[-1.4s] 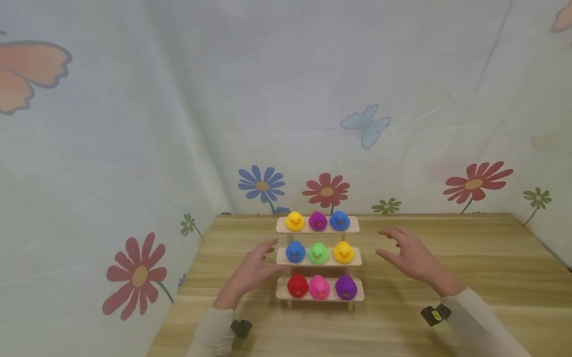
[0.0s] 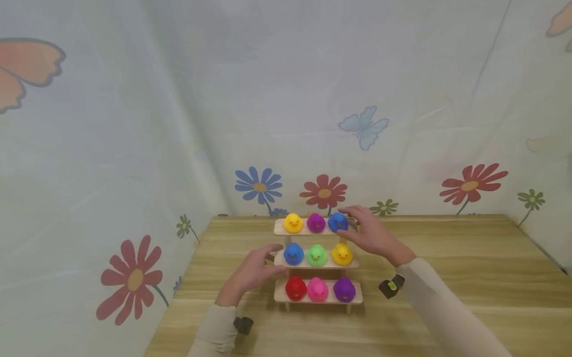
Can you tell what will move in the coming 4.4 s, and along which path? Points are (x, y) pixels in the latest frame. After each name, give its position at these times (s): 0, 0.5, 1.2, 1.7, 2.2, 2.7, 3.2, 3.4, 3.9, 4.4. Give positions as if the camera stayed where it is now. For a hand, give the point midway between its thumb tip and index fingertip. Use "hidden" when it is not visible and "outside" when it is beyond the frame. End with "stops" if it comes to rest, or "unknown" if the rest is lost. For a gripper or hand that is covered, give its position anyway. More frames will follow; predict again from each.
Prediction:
blue rubber duck: (338, 223) (338, 223) (345, 222) (364, 221) (374, 229) (377, 242) (376, 250) (376, 251) (374, 249) (374, 247)
right hand: (330, 222) (329, 223) (335, 220) (355, 220) (365, 229) (367, 242) stops

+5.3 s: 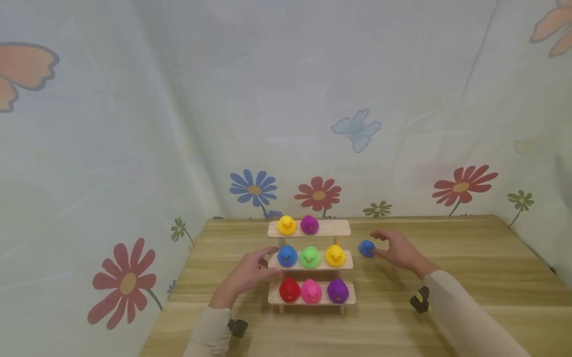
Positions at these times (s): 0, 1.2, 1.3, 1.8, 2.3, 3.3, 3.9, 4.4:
yellow rubber duck: (335, 256) (335, 256) (335, 256) (335, 256) (335, 256) (335, 257) (346, 258) (366, 253)
right hand: (365, 241) (350, 249) (346, 251) (331, 254) (326, 254) (325, 256) (339, 256) (359, 250)

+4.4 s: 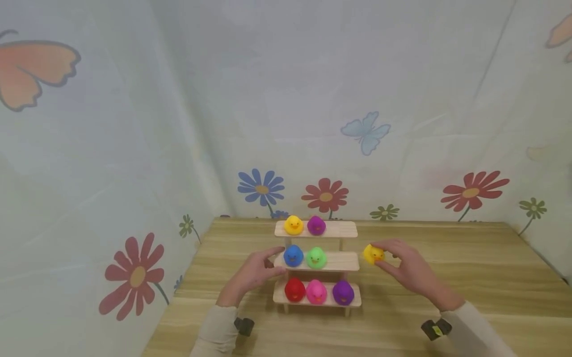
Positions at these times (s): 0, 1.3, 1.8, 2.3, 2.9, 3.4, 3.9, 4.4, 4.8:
yellow rubber duck: (373, 255) (400, 254) stops
right hand: (366, 252) (391, 248) (392, 249) (393, 249) (392, 251) (388, 248) (379, 252) (368, 259) (354, 273)

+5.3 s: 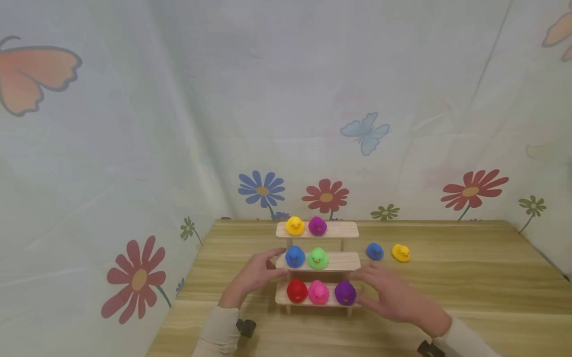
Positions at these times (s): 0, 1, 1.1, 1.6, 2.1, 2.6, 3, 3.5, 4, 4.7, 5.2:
purple rubber duck: (345, 293) (345, 294) (345, 294) (346, 294) (355, 292) (367, 286) (379, 281) (392, 269) (404, 261) (417, 256) (426, 254)
right hand: (343, 287) (335, 293) (335, 293) (337, 292) (345, 288) (357, 284) (369, 277) (383, 266) (396, 257) (408, 251) (417, 249)

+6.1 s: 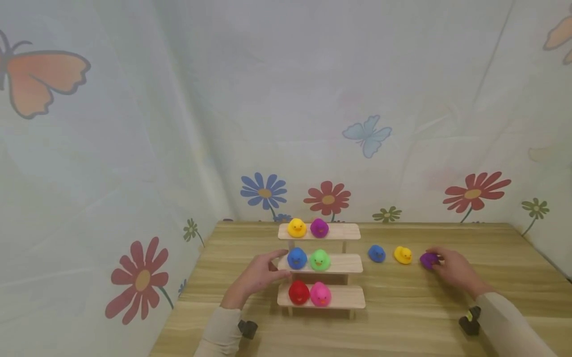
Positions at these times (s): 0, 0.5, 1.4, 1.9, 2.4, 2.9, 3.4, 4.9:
right hand: (420, 257) (418, 256) (418, 253) (418, 253) (416, 248) (396, 239) (369, 236) (315, 226)

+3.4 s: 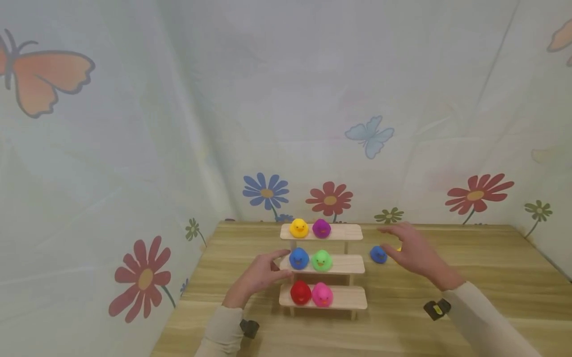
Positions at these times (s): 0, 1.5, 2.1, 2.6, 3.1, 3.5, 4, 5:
magenta rubber duck: (322, 228) (322, 228) (321, 228) (322, 229) (332, 231) (342, 232) (355, 233) (380, 241)
right hand: (371, 236) (317, 227) (314, 229) (314, 230) (323, 232) (333, 233) (344, 234) (369, 242)

